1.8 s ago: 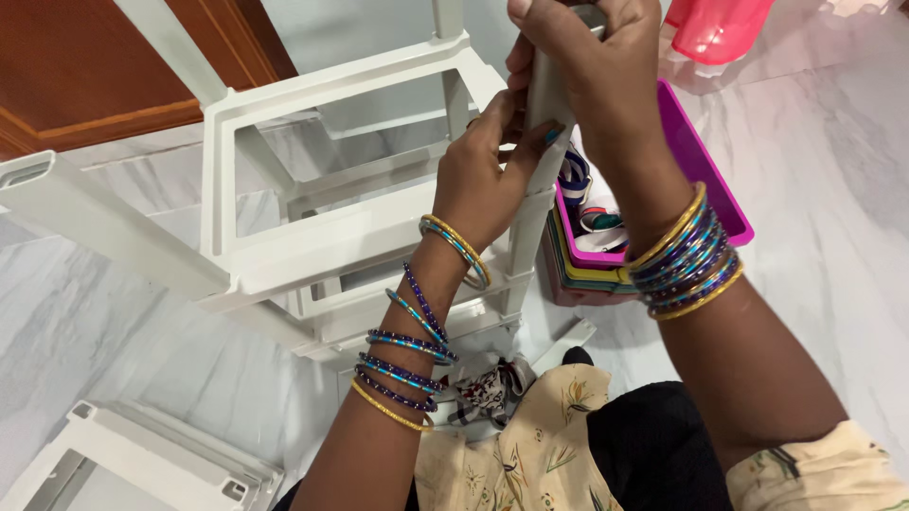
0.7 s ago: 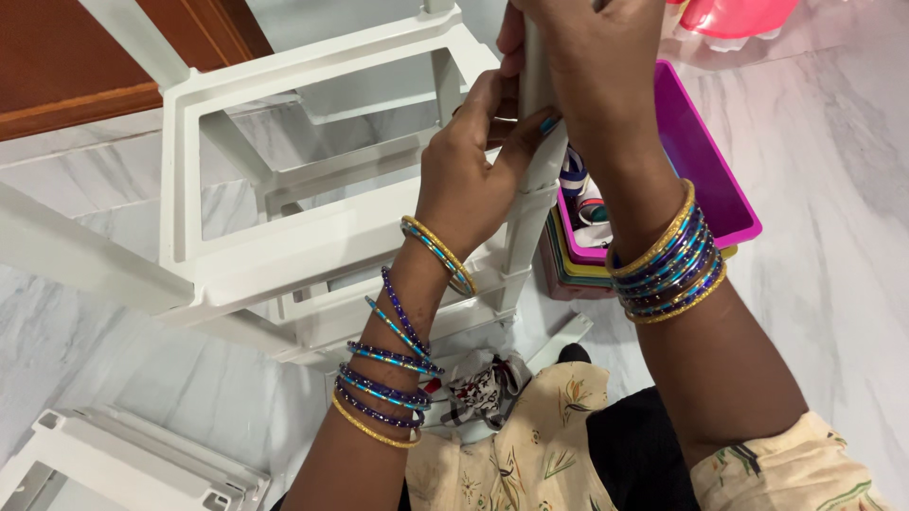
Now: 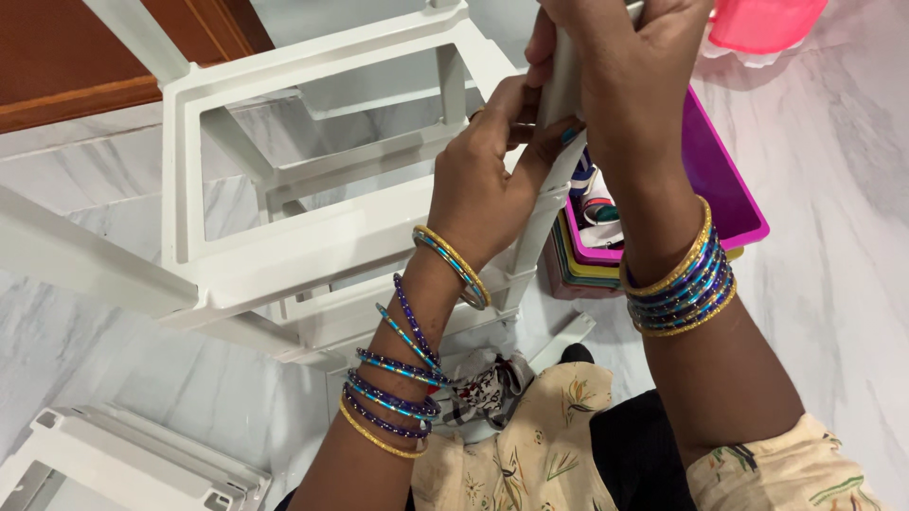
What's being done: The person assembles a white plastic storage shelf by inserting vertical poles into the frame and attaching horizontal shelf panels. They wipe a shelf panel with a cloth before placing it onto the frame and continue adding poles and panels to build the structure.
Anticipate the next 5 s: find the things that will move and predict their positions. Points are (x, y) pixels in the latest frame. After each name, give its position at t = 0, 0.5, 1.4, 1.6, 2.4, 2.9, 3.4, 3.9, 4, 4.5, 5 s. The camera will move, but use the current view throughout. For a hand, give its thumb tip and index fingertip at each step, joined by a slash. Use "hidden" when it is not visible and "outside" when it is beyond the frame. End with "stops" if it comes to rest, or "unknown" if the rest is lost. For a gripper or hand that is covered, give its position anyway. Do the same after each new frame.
white plastic pole: (565, 71) (556, 72) (552, 89) (558, 89) (542, 124) (554, 123) (552, 113) (551, 101) (548, 95) (557, 103) (544, 184)
white plastic shelf rack: (344, 206) (343, 206) (345, 212) (340, 215) (339, 224) (342, 221) (349, 211) (356, 208) (353, 205) (366, 178) (390, 228)
left hand: (561, 132)/(544, 81) (563, 126)/(547, 80) (557, 142)/(537, 94) (556, 142)/(537, 94) (549, 238)/(501, 151) (546, 240)/(504, 158) (559, 190)/(528, 173) (563, 180)/(529, 167) (556, 177)/(523, 169) (515, 252)/(489, 197) (476, 387)/(446, 330)
right hand: outside/(553, 21) outside/(546, 24) outside/(544, 12) (559, 1)/(550, 38) (542, 13)/(540, 43) (560, 14)/(554, 51) (548, 8)/(537, 35) outside/(535, 28) outside/(537, 23) (589, 49)/(592, 86) (491, 401)/(478, 336)

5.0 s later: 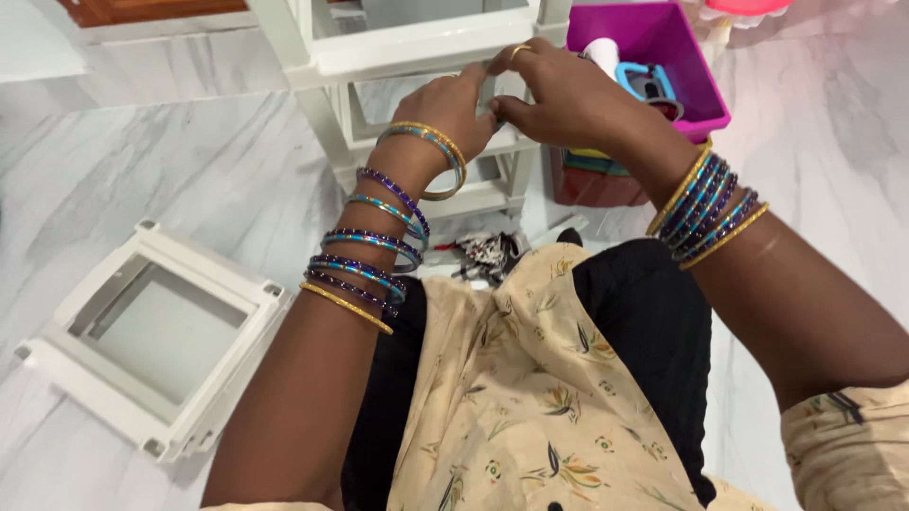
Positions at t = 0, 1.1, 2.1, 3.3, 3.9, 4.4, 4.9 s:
white open-centered shelf panel: (153, 335) (153, 335) (153, 335) (153, 335) (153, 335) (185, 338) (145, 326)
left hand: (495, 115)/(478, 80) (445, 229)/(447, 216) (454, 255)/(454, 251) (346, 247)/(341, 239) (147, 403)/(132, 409) (163, 416)/(164, 434) (148, 410)/(118, 431)
right hand: (505, 110)/(501, 71) (454, 230)/(451, 214) (465, 257)/(464, 242) (395, 249)/(396, 237) (288, 293)/(299, 285) (280, 307)/(297, 295) (251, 285)/(273, 282)

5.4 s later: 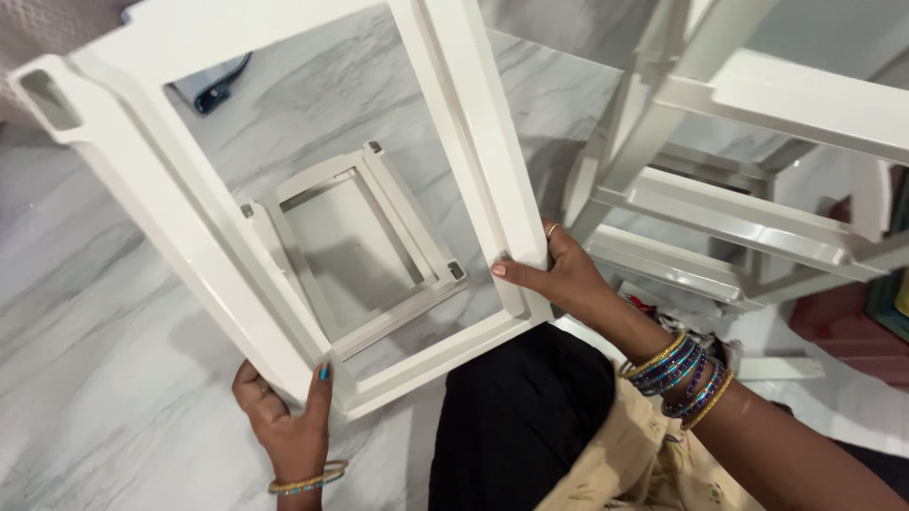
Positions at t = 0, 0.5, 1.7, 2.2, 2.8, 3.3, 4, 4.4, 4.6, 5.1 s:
white open-centered shelf panel: (334, 192) (418, 255) (504, 273) (556, 289) (606, 303) (672, 308) (794, 381) (757, 352) (784, 375) (765, 313)
red, black and white patterned cloth: (682, 319) (682, 319) (690, 353) outside outside outside outside outside outside outside
left hand: (323, 372)/(264, 357) (341, 441)/(360, 377) (420, 423)/(421, 367) (466, 422)/(472, 374) (494, 425)/(527, 388) (560, 434)/(544, 375) (668, 482)/(651, 440) (625, 448)/(623, 409) (661, 472)/(652, 433) (608, 427)/(605, 382)
right hand: (500, 269)/(515, 231) (668, 337)/(664, 265) (684, 352)/(681, 335) outside outside outside unknown

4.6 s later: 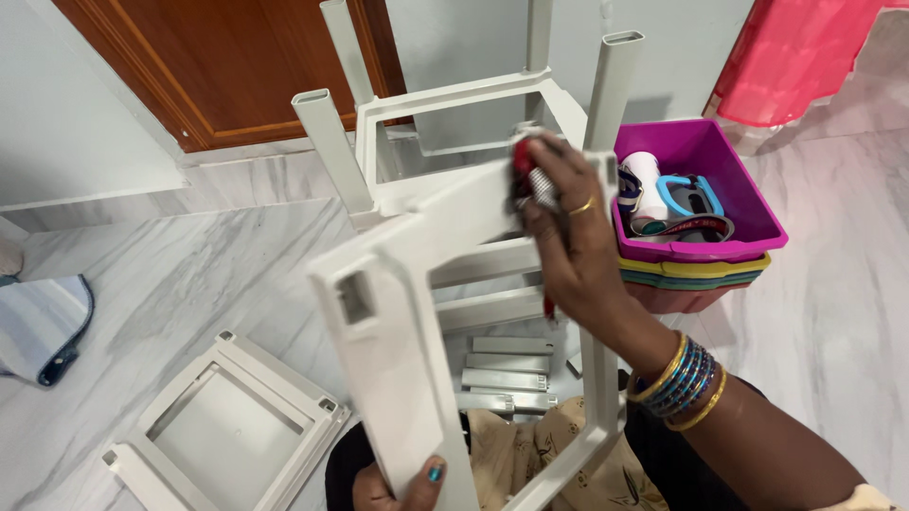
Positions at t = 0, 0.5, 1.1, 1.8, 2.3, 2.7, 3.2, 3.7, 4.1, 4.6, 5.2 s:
white open-centered shelf panel: (490, 355) (459, 324) (451, 305) (357, 269) (312, 294) (313, 289) (251, 321) (242, 366) (259, 379) (264, 361) (277, 361)
red, black and white patterned cloth: (534, 182) (357, 355) (425, 372) outside (532, 353) (484, 469) (588, 296) outside (450, 288) outside (511, 263)
left hand: (436, 461)/(437, 438) (379, 451)/(386, 422) (369, 441)/(397, 451) (289, 427)/(337, 406) (218, 502)/(273, 413) (214, 490)/(237, 414) outside outside/(185, 475) outside/(215, 480) (177, 504)/(225, 459) (157, 510)/(191, 467)
right hand: (531, 212)/(530, 146) (408, 405)/(356, 352) (438, 409)/(408, 334) outside (544, 375)/(525, 366) (503, 500)/(478, 478) (590, 328)/(606, 269) outside (483, 326)/(460, 283) outside (545, 290)/(519, 248)

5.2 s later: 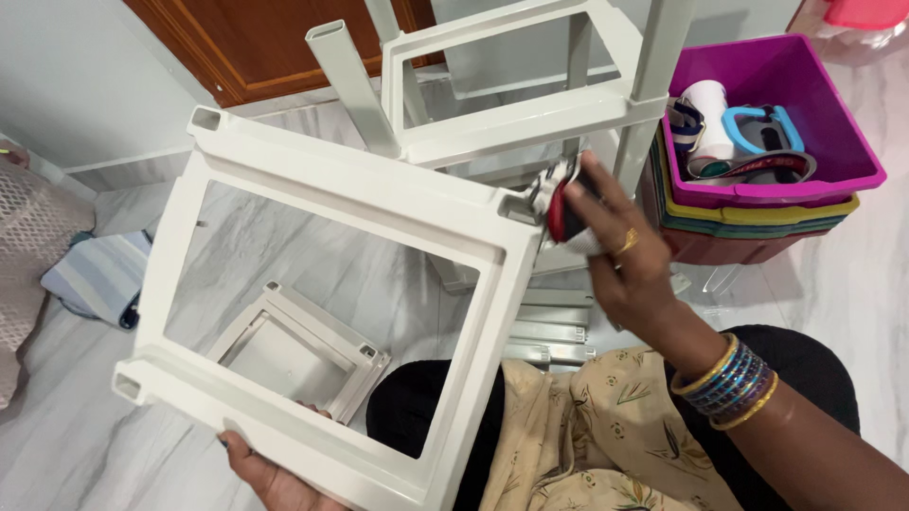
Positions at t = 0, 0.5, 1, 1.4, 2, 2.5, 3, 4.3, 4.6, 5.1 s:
white open-centered shelf panel: (324, 305) (314, 288) (335, 282) (320, 276) (269, 280) (402, 305) (353, 285) (573, 328) (583, 319) (605, 312)
red, black and white patterned cloth: (564, 203) (586, 246) (580, 247) (545, 210) (589, 250) (553, 185) (559, 306) (593, 150) (499, 205) (451, 203)
left hand: (227, 435)/(253, 399) (210, 464)/(248, 396) (258, 447)/(282, 397) (287, 438)/(309, 394) (344, 435)/(359, 397) (377, 430)/(388, 396) (368, 437)/(381, 399) (474, 404)/(488, 393) (473, 379)/(494, 391) (497, 373)/(510, 401)
right hand: (600, 233)/(575, 185) (559, 248)/(557, 249) (559, 259)/(571, 208) (522, 229)/(540, 168) (580, 277)/(576, 208) (530, 213)/(568, 104) (578, 341)/(544, 290) (557, 168)/(576, 96) (487, 258)/(477, 170) (426, 238)/(410, 162)

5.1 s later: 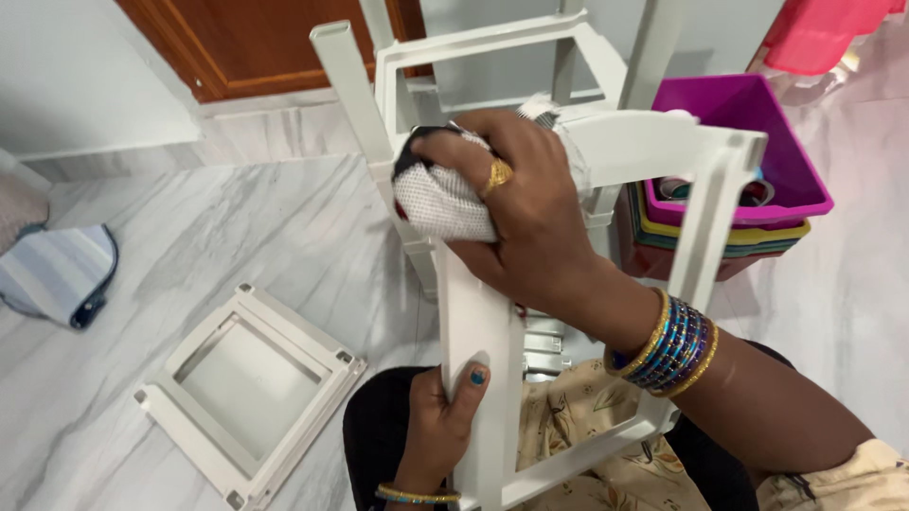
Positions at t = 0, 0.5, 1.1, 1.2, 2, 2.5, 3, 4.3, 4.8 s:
white open-centered shelf panel: (582, 312) (556, 294) (410, 230) (340, 240) (284, 282) (172, 270) (303, 274) (325, 326) (399, 415)
red, black and white patterned cloth: (454, 187) (460, 342) (438, 467) (432, 458) (481, 376) (473, 430) (679, 188) (408, 407) (491, 257)
left hand: (479, 367)/(489, 397) (403, 348)/(456, 334) (278, 344)/(315, 303) (234, 358)/(264, 312) (118, 433)/(175, 393) (62, 491)/(95, 414) (162, 470)/(220, 402) (220, 356)/(233, 302) (265, 403)/(322, 376)
right hand: (426, 221)/(421, 143) (453, 405)/(432, 346) outside/(416, 505) (452, 507)/(413, 508) (472, 414)/(453, 428) (487, 449)/(455, 408) (698, 216)/(690, 174) (406, 423)/(402, 378) (480, 263)/(495, 233)

